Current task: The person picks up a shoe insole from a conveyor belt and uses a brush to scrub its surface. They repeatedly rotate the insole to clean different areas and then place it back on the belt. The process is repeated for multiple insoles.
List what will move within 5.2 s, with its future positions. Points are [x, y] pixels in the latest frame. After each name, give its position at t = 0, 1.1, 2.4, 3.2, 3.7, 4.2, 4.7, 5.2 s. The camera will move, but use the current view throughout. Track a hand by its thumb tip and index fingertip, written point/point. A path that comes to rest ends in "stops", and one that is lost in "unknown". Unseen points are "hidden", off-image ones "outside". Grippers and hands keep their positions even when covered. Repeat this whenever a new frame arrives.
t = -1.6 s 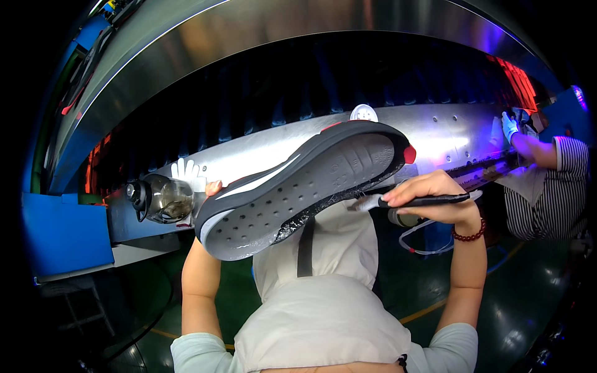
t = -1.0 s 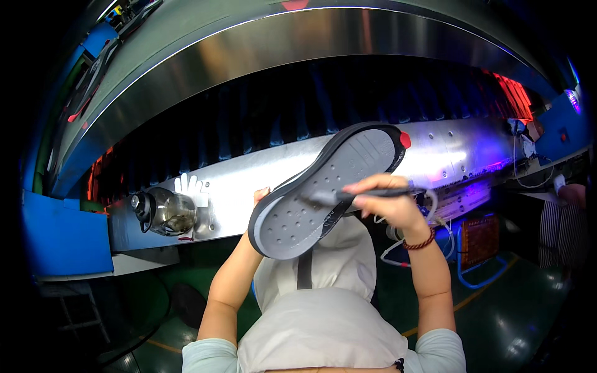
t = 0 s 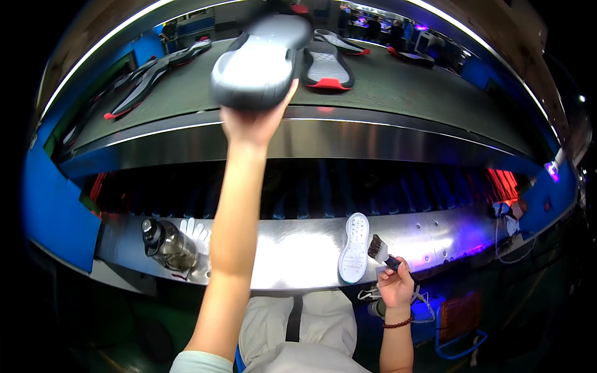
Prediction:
grey and black shoe sole with red tip: [261, 58] [256, 80] stops
grey and black shoe sole with red tip: [326, 65] [301, 132] [289, 253] [293, 251] [275, 230] [263, 216] [271, 204] [307, 201]
black-handled brush with tube: [390, 260] [398, 265] [340, 298] [352, 274] [346, 293] [360, 280] [353, 283] [332, 301]
left hand: [230, 91]/[277, 75] [260, 186]/[282, 169] [259, 231]/[297, 227] [252, 229]/[298, 216] [230, 214]/[290, 188] [214, 205]/[254, 180] [227, 190]/[279, 173] [246, 245]/[287, 227]
right hand: [404, 267]/[402, 261] [399, 267]/[401, 261] [328, 300]/[327, 292] [340, 288]/[336, 275] [338, 299]/[334, 287] [355, 293]/[352, 281] [359, 286]/[355, 275] [332, 304]/[331, 293]

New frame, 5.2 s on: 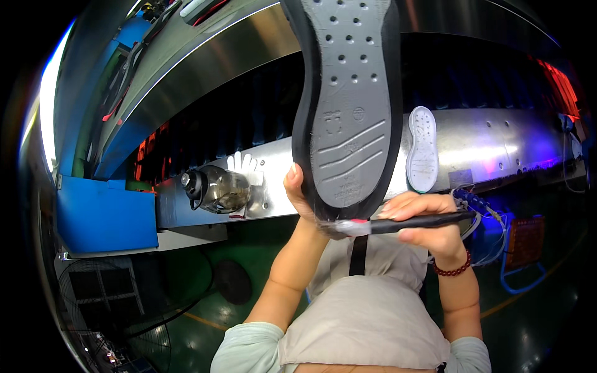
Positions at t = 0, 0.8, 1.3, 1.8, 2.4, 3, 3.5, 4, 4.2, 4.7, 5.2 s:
grey and black shoe sole with red tip: [351, 98] [367, 98] [396, 115] [399, 168] [385, 166] [367, 159] [353, 158] [364, 161] [351, 143] [305, 130] [306, 131]
black-handled brush with tube: [396, 225] [407, 210] [412, 187] [437, 208] [462, 186] [414, 153] [380, 205] [403, 212] [398, 194] [428, 218] [416, 196]
left hand: [278, 168]/[326, 133] [289, 141]/[336, 118] [317, 127]/[362, 119] [354, 149]/[378, 159] [322, 154]/[349, 157] [320, 142]/[365, 137] [311, 142]/[360, 134] [303, 145]/[362, 129] [286, 142]/[344, 116] [237, 142]/[299, 87] [231, 140]/[291, 81]
right hand: [397, 228]/[394, 214] [405, 216]/[399, 201] [418, 203]/[410, 187] [423, 225]/[413, 215] [453, 199]/[442, 188] [411, 160]/[406, 149] [376, 200]/[373, 192] [393, 214]/[386, 197] [399, 208]/[392, 191] [412, 233]/[409, 220] [409, 210]/[407, 191]

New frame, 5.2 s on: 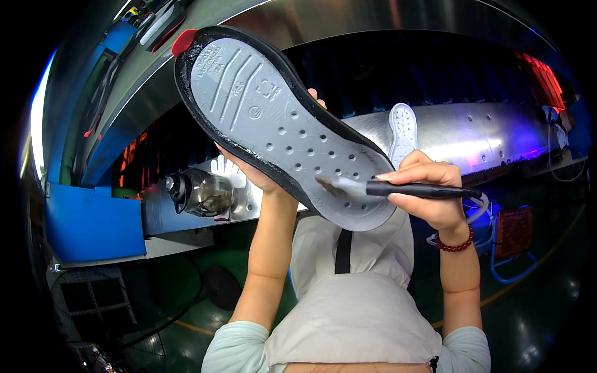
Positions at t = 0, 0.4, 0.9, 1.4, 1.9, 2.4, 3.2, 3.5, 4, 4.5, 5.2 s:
grey and black shoe sole with red tip: [285, 131] [277, 128] [290, 99] [361, 117] [360, 176] [347, 179] [348, 170] [346, 167] [348, 161] [359, 150] [355, 159]
black-handled brush with tube: [396, 189] [397, 189] [392, 196] [387, 212] [403, 233] [404, 233] [430, 185] [435, 182] [419, 191] [390, 178] [400, 141]
left hand: [212, 143]/[269, 83] [207, 144]/[265, 84] [223, 180]/[280, 119] [282, 168]/[326, 148] [321, 174]/[347, 178] [303, 174]/[327, 175] [269, 185]/[296, 176] [264, 187]/[292, 179] [279, 185]/[312, 180] [300, 173]/[331, 168] [316, 177]/[342, 174]
right hand: [390, 203]/[386, 185] [390, 209]/[385, 190] [402, 207]/[396, 189] [382, 223]/[374, 212] [394, 240]/[383, 235] [403, 233]/[392, 233] [422, 203]/[417, 195] [429, 202]/[424, 193] [412, 208]/[402, 191] [389, 182]/[384, 173] [392, 147]/[398, 132]

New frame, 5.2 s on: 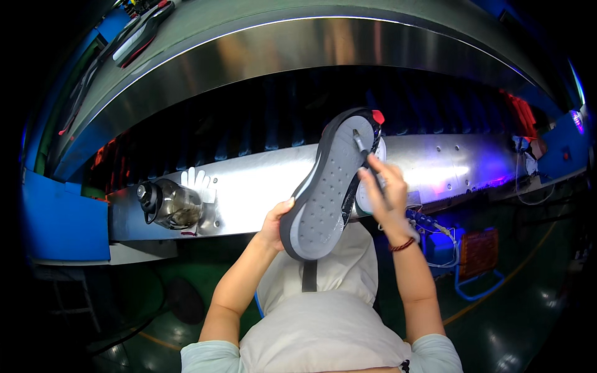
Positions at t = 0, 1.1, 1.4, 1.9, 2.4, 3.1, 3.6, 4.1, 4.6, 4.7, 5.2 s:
grey and black shoe sole with red tip: [329, 185] [320, 183] [310, 182] [308, 182] [305, 184] outside stops
black-handled brush with tube: [373, 170] [368, 178] [371, 183] [361, 195] [413, 180] [410, 192] [383, 190] [402, 177] [390, 176] [389, 171] [376, 178]
left hand: [289, 199]/[315, 198] [274, 199]/[301, 196] [267, 197]/[295, 193] [267, 195]/[294, 190] [259, 200]/[282, 195] [271, 33]/[346, 41] [291, 208]/[279, 188] [291, 207]/[280, 188] [294, 207]/[283, 189] [294, 206]/[282, 188] outside
right hand: [364, 175]/[371, 160] [373, 173]/[364, 170] [394, 179]/[376, 178] [366, 210]/[361, 190] [412, 189]/[413, 173] [409, 198]/[411, 184] [382, 199]/[382, 186] [413, 188]/[409, 181] [402, 181]/[396, 178] [401, 180]/[395, 175] [390, 188]/[384, 181]

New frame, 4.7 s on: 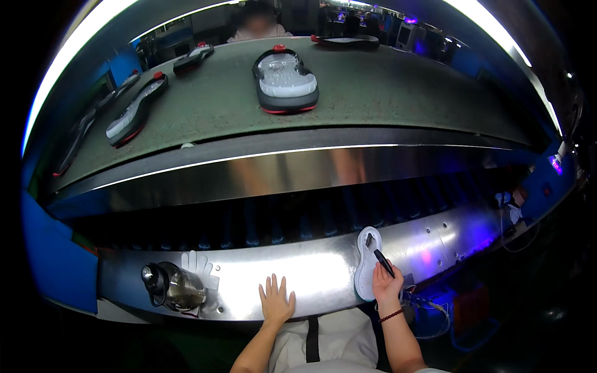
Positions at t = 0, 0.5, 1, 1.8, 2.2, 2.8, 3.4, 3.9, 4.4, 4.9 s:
grey and black shoe sole with red tip: [285, 80] [285, 80] [226, 104] [245, 137] [252, 135] [288, 67] [269, 73] stops
black-handled brush with tube: [382, 258] [372, 266] [377, 273] [374, 276] [373, 276] [373, 272] [381, 264] [377, 268] [373, 270] [370, 270]
left hand: [292, 295]/[281, 279] [308, 107]/[239, 54] [181, 145]/[165, 95] [209, 244]/[184, 189] [226, 243]/[205, 211] [314, 91]/[256, 61] [272, 294]/[257, 278] unknown
right hand: [393, 265]/[387, 261] [383, 274]/[377, 268] [387, 282]/[378, 275] [385, 283]/[377, 277] [385, 282]/[377, 276] [388, 279]/[380, 273] [392, 274]/[385, 269] [387, 280]/[373, 279] [376, 284]/[364, 283] [351, 297]/[344, 297]

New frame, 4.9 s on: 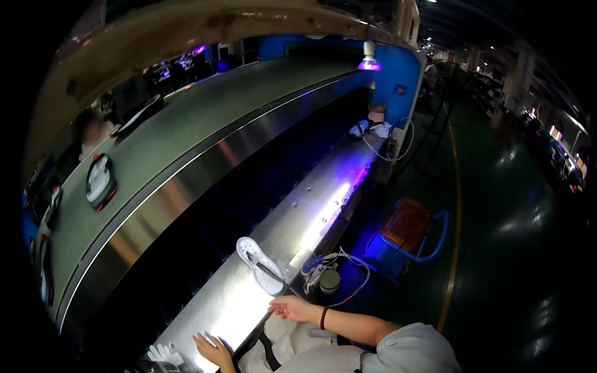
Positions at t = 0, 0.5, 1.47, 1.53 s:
left hand: [211, 340]/[197, 335] [215, 345]/[200, 339] [222, 338]/[206, 333] [227, 336]/[211, 332]
right hand: [272, 300]/[269, 305] [278, 306]/[274, 310] [284, 312]/[282, 314] [286, 312]/[284, 314]

